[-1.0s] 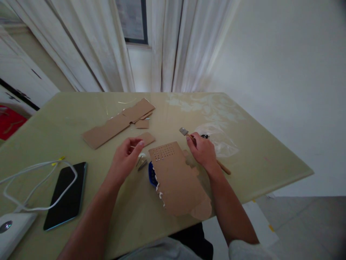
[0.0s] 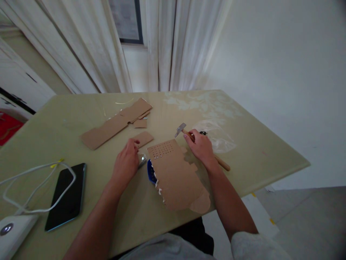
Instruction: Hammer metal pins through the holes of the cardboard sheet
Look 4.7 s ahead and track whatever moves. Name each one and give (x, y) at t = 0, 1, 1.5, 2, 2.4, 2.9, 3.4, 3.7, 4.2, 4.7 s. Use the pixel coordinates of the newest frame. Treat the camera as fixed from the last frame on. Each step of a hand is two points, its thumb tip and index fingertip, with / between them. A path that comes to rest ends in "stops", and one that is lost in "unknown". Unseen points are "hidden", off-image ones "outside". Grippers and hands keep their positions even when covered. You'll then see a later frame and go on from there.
perforated cardboard sheet: (177, 176) (178, 177) (176, 176) (172, 181) stops
left hand: (135, 150)/(140, 145) (159, 153)/(151, 141) (159, 152)/(154, 142) (154, 148)/(154, 145) (142, 141)/(145, 138) (155, 149)/(151, 149) (156, 149)/(160, 147) (156, 150)/(160, 146) (157, 150)/(162, 146) (158, 151)/(164, 145)

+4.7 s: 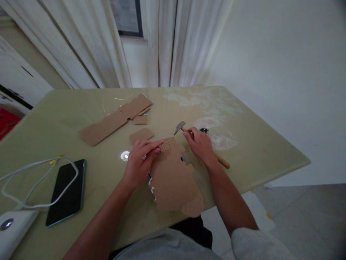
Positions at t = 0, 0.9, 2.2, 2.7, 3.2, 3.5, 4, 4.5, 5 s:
hammer with wooden handle: (184, 130) (184, 130) (184, 131) (184, 131) (184, 131) (184, 131) (184, 131) (187, 127) (176, 134)
left hand: (158, 148)/(164, 142) (158, 148)/(165, 143) (160, 149)/(166, 144) (159, 149)/(166, 143) (159, 149)/(166, 143) (159, 149)/(166, 143) (162, 151)/(166, 150) stops
right hand: (185, 133)/(187, 134) (185, 133)/(187, 133) (184, 133)/(186, 134) (184, 134)/(186, 134) (184, 134)/(186, 134) (183, 134)/(186, 134) (184, 133)/(186, 134) (188, 128)/(187, 135) (179, 135)/(182, 144)

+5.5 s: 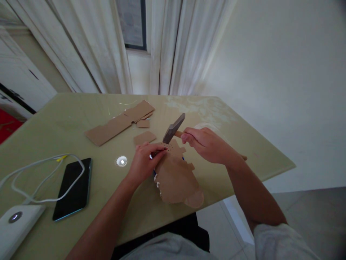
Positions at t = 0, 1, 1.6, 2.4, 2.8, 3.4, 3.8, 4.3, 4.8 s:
hammer with wooden handle: (178, 134) (174, 140) (177, 134) (178, 134) (179, 135) (175, 142) (175, 142) (173, 147) (177, 140)
left hand: (165, 151)/(167, 150) (165, 151)/(166, 151) (165, 152)/(166, 151) (165, 152)/(166, 151) (166, 152)/(167, 151) (169, 157)/(165, 147) stops
right hand: (182, 135)/(185, 144) (177, 140)/(183, 146) (179, 136)/(185, 142) (180, 136)/(185, 142) (180, 136)/(186, 143) (178, 144)/(184, 148) (178, 144)/(183, 149) (177, 148)/(182, 151) (179, 142)/(183, 146)

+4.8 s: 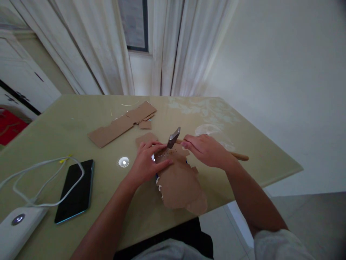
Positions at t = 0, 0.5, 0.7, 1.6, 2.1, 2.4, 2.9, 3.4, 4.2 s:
hammer with wooden handle: (179, 142) (184, 135) (185, 136) (182, 136) stops
left hand: (171, 160)/(167, 147) (145, 143)/(144, 143) (144, 157)/(143, 160) (144, 153)/(147, 153) (145, 154)/(147, 156) (143, 141)/(142, 139) (175, 143)/(173, 147) (171, 150)/(171, 153) (168, 150)/(170, 154)
right hand: (181, 143)/(186, 148) (184, 136)/(187, 140) (185, 137)/(189, 141) (183, 138)/(185, 140) stops

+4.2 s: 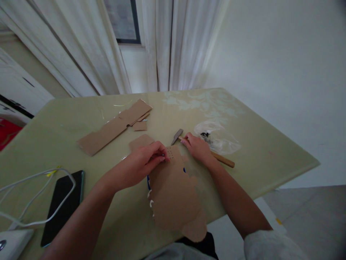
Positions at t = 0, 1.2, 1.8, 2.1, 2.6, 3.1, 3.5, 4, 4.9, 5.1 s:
hammer with wooden handle: (181, 138) (180, 138) (181, 138) (181, 138) (192, 127) (184, 142) (182, 140) (178, 145) (177, 147) (179, 141)
right hand: (182, 140)/(185, 141) (182, 140)/(185, 141) (182, 141)/(185, 140) (183, 142)/(185, 141) (192, 128)/(193, 137) (180, 147)/(184, 152) (179, 146)/(186, 152) (177, 148)/(186, 154) (177, 149)/(189, 156) (176, 146)/(187, 152)

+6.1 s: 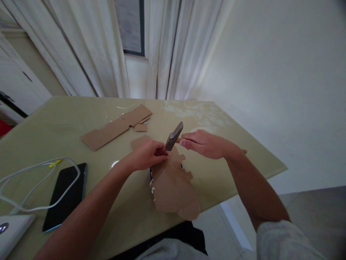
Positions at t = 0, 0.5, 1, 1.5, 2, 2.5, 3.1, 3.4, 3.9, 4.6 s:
hammer with wooden handle: (179, 140) (178, 145) (180, 140) (176, 146) (178, 148) (180, 147) (178, 149) (186, 141) (180, 147) (179, 148)
left hand: (167, 158)/(164, 159) (166, 159)/(165, 159) (167, 159)/(165, 159) (166, 159)/(165, 159) (169, 168)/(165, 159) (169, 170)/(168, 157) (168, 171)/(168, 157) (168, 170)/(171, 153) (169, 170)/(168, 157) (169, 171)/(166, 158)
right hand: (177, 144)/(184, 151) (178, 147)/(186, 154) (178, 144)/(184, 150) (176, 148)/(186, 156) (178, 150)/(184, 157) (179, 149)/(183, 156) (178, 151)/(184, 158) (186, 143)/(192, 152) (178, 149)/(185, 157) (177, 150)/(184, 158)

